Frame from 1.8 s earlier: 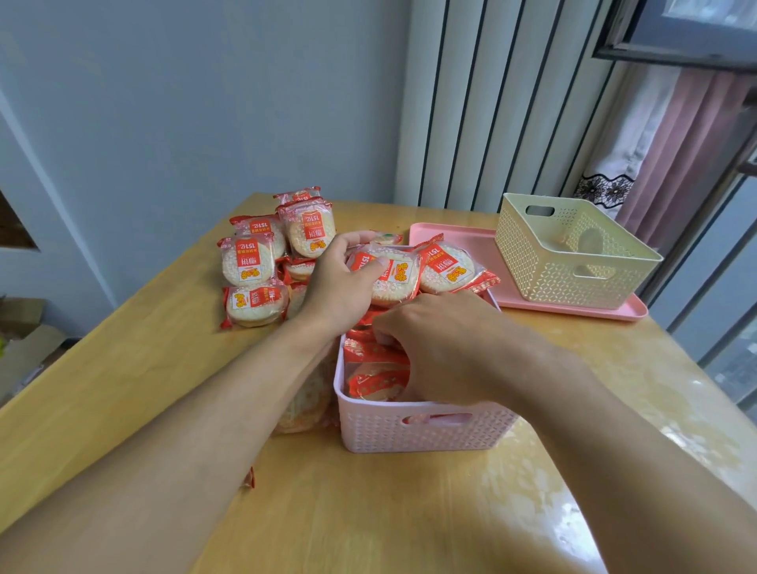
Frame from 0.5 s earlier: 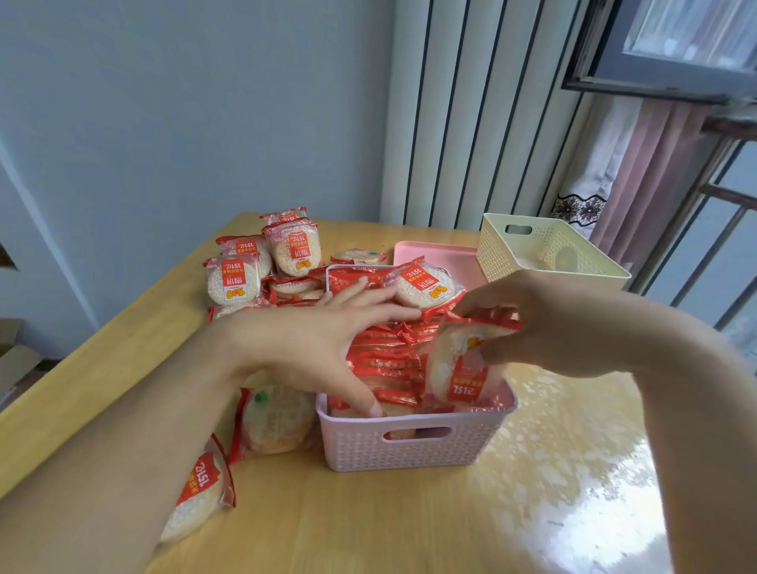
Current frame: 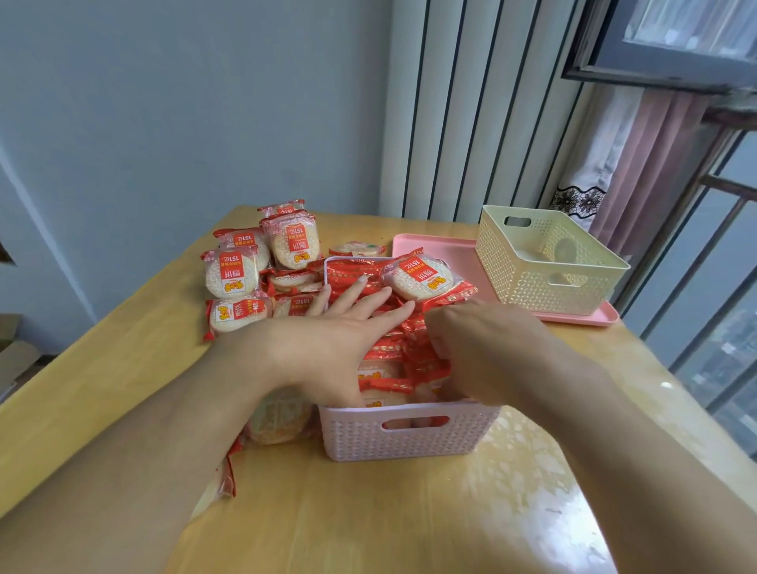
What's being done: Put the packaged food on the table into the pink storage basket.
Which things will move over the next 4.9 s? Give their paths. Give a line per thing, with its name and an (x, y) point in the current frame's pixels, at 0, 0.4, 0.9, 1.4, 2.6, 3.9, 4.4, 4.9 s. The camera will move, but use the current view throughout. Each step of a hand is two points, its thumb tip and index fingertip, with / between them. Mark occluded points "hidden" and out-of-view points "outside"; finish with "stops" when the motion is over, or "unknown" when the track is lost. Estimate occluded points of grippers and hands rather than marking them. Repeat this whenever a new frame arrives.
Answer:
rice cracker packet: (433, 379) (446, 383) (446, 383) (446, 383) (446, 383) (443, 379) (433, 380) (451, 382)
rice cracker packet: (421, 277) (417, 276) (444, 251) (408, 353) (363, 396) (373, 389) stops
left hand: (383, 413)/(420, 298) (370, 392)/(409, 293) (388, 397)/(409, 292) (366, 389)/(411, 346) (376, 401)/(413, 300) (405, 384)/(422, 311) (403, 397)/(418, 302) (307, 307)/(310, 287)
right hand: (434, 365)/(441, 346) (433, 273)/(457, 266) (451, 258)/(470, 241) (408, 346)/(392, 306) (405, 350)/(385, 343) (467, 391)/(440, 369) (421, 370)/(430, 349) (441, 354)/(435, 321)

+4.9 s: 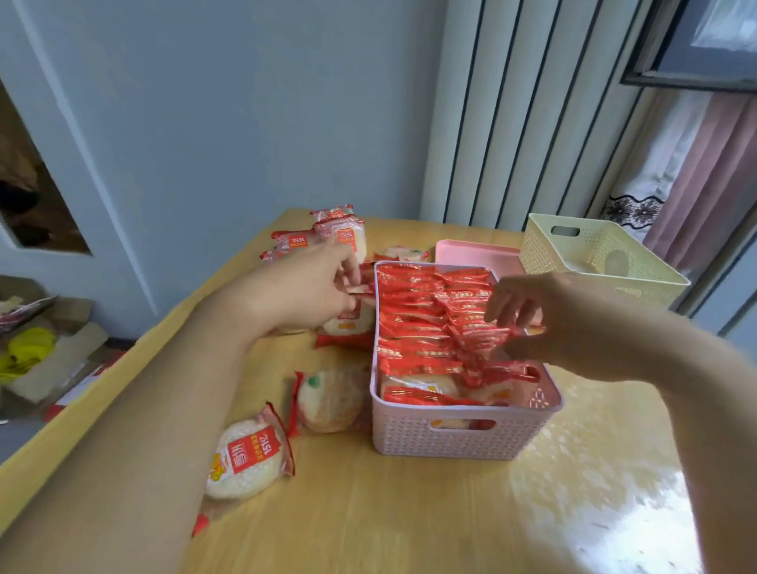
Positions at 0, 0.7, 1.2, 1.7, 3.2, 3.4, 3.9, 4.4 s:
pink storage basket: (452, 385) (452, 385) (452, 385) (452, 385) (452, 385) (456, 373) (507, 315) (544, 267)
rice cracker packet with green dot: (331, 400) (412, 250) (497, 255) (527, 341) (496, 390) (496, 390) hidden hidden
left hand: (361, 307)/(365, 288) (436, 288)/(395, 240) (475, 282)/(469, 212) (482, 398)/(499, 327) (453, 295)/(415, 244) (402, 321)/(396, 345) (488, 387)/(445, 298) (479, 242)/(486, 247)
right hand: (490, 358)/(485, 326) (495, 242)/(496, 257) (514, 262)/(522, 222) (537, 336)/(523, 294) (524, 325)/(524, 333) (531, 340)/(524, 362) (568, 332)/(549, 320) (602, 265)/(578, 274)

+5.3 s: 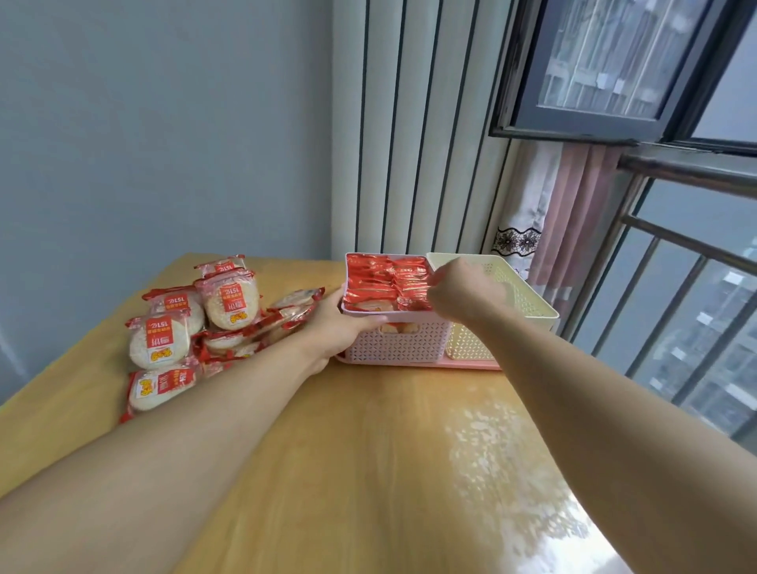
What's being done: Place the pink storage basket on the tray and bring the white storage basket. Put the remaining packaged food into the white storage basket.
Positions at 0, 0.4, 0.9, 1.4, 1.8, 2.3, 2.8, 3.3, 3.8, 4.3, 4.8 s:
pink storage basket: (395, 311) (397, 306) (396, 306) (400, 291) stops
white storage basket: (497, 304) (494, 301) (502, 303) (395, 205) (332, 388) (358, 459) (365, 437) (280, 487) (296, 471) stops
rice cracker packet: outside outside outside outside outside outside (149, 442) (259, 465) (249, 482) stops
left hand: (388, 320)/(376, 293) (388, 317)/(357, 284) (388, 327)/(376, 291) (263, 156)/(264, 189) (217, 385)/(223, 372) outside/(156, 483) (153, 428)/(125, 421) (290, 445)/(270, 415) (184, 336)/(130, 302) (191, 336)/(154, 288) (189, 342)/(175, 291)
right hand: (442, 290)/(437, 290) (460, 316)/(454, 308) (492, 308)/(473, 295) (458, 275)/(444, 249) (473, 404)/(456, 399) (433, 474)/(406, 437) (401, 335)/(396, 325) (380, 412)/(382, 388) (292, 342)/(254, 300) (252, 303)/(243, 283) (224, 320)/(232, 275)

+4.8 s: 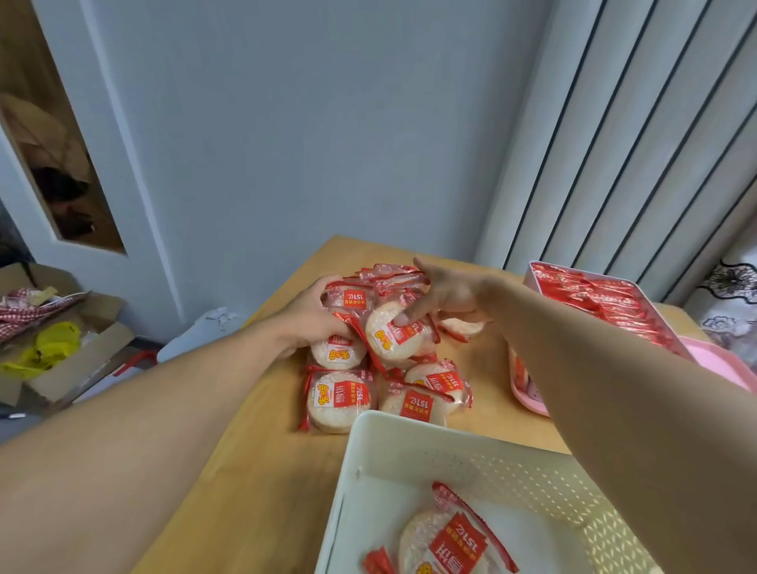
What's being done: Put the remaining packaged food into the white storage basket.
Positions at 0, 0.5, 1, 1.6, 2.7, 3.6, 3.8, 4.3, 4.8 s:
large bunch of rice cracker packets: (373, 315) (390, 288) (517, 443) outside outside stops
small stack of rice cracker packets: (338, 399) (338, 399) (338, 399) hidden (337, 387) (398, 357) (387, 345) (488, 484) (502, 488)
rice cracker packet: (413, 408) (413, 408) hidden hidden (394, 425) (495, 343) (495, 354) (495, 338) outside
left hand: (358, 342)/(345, 281) (385, 313)/(354, 247) (445, 450)/(432, 366) (517, 554)/(463, 485) (361, 382)/(325, 366) (426, 362)/(393, 339) (404, 352)/(393, 327) (516, 506)/(514, 433) (544, 507)/(543, 453)
right hand: (401, 328)/(403, 273) (414, 330)/(426, 240) outside/(551, 334) (627, 505)/(585, 473) (399, 432)/(432, 374) (483, 341)/(494, 332) (479, 343)/(485, 335) (470, 317)/(494, 299) outside

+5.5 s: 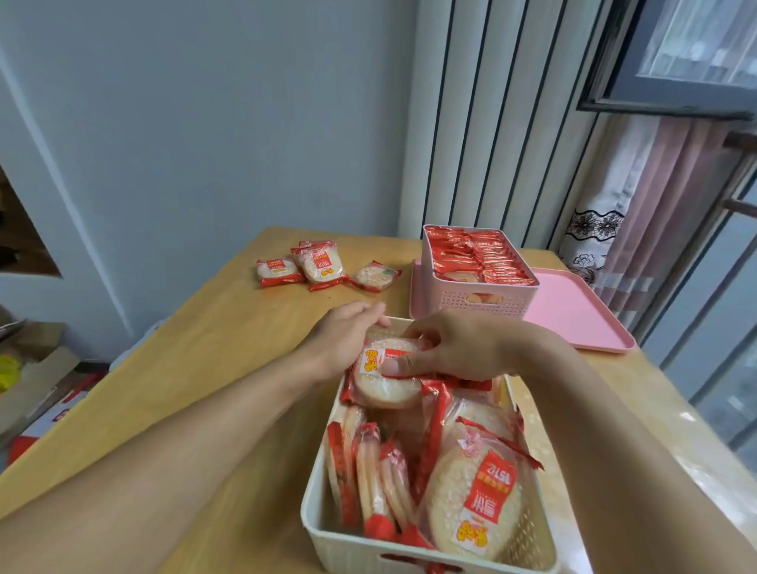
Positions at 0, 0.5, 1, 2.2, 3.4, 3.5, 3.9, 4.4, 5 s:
white storage basket: (426, 462) (411, 439) (409, 424) stops
small stack of rice cracker packets: (388, 373) (377, 375) (378, 366) (378, 366) (378, 366) (378, 366) (378, 366) (378, 366) (376, 350)
rice cracker packet: (387, 366) (376, 357) (395, 286) (395, 328) (385, 323) (385, 323) (384, 323) (383, 323) hidden
rice cracker packet: hidden hidden hidden hidden (410, 293) (423, 287) (422, 310) (427, 326) hidden
left hand: (380, 300)/(393, 325) (361, 323)/(381, 299) (389, 277)/(385, 282) (386, 324)/(400, 297) (411, 279)/(398, 253) (399, 268)/(396, 265) (386, 327)/(388, 293) (387, 329)/(389, 306) (384, 356)/(377, 326)
right hand: (381, 370)/(394, 348) (368, 343)/(403, 354) (386, 303)/(406, 288) (433, 331)/(426, 313) (408, 297)/(415, 262) (427, 288)/(413, 238) (428, 307)/(433, 284) (438, 313)/(427, 301) (414, 318)/(406, 306)

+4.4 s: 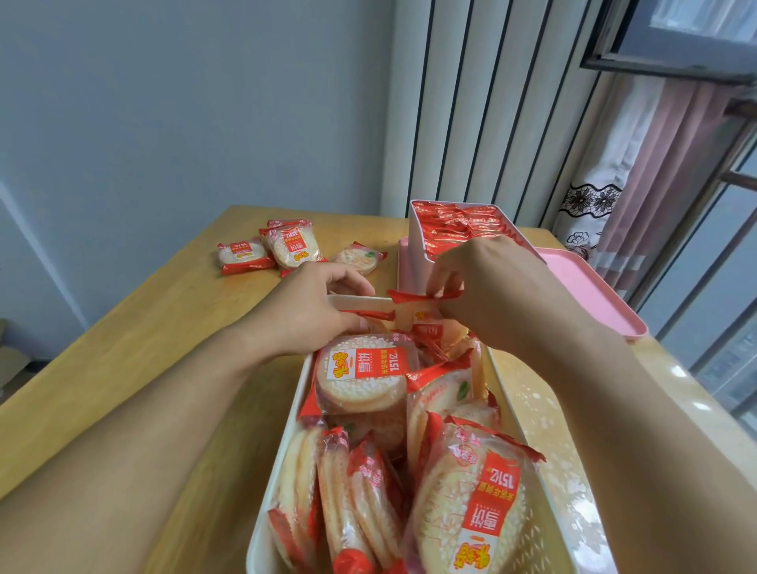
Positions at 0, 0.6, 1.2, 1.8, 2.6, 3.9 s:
small stack of rice cracker packets: (363, 374) (361, 355) (355, 308) (359, 336) (365, 347) (362, 348)
rice cracker packet: hidden hidden (375, 351) (390, 363) (401, 389) (439, 305)
left hand: (373, 325)/(376, 296) (371, 364)/(361, 323) (377, 301)/(376, 271) (378, 344)/(391, 323) (383, 376)/(400, 306) (380, 326)/(379, 292)
right hand: (437, 304)/(423, 289) (408, 312)/(397, 296) (404, 351)/(396, 334) (401, 384)/(388, 350) (410, 387)/(397, 383) (445, 308)/(442, 268)

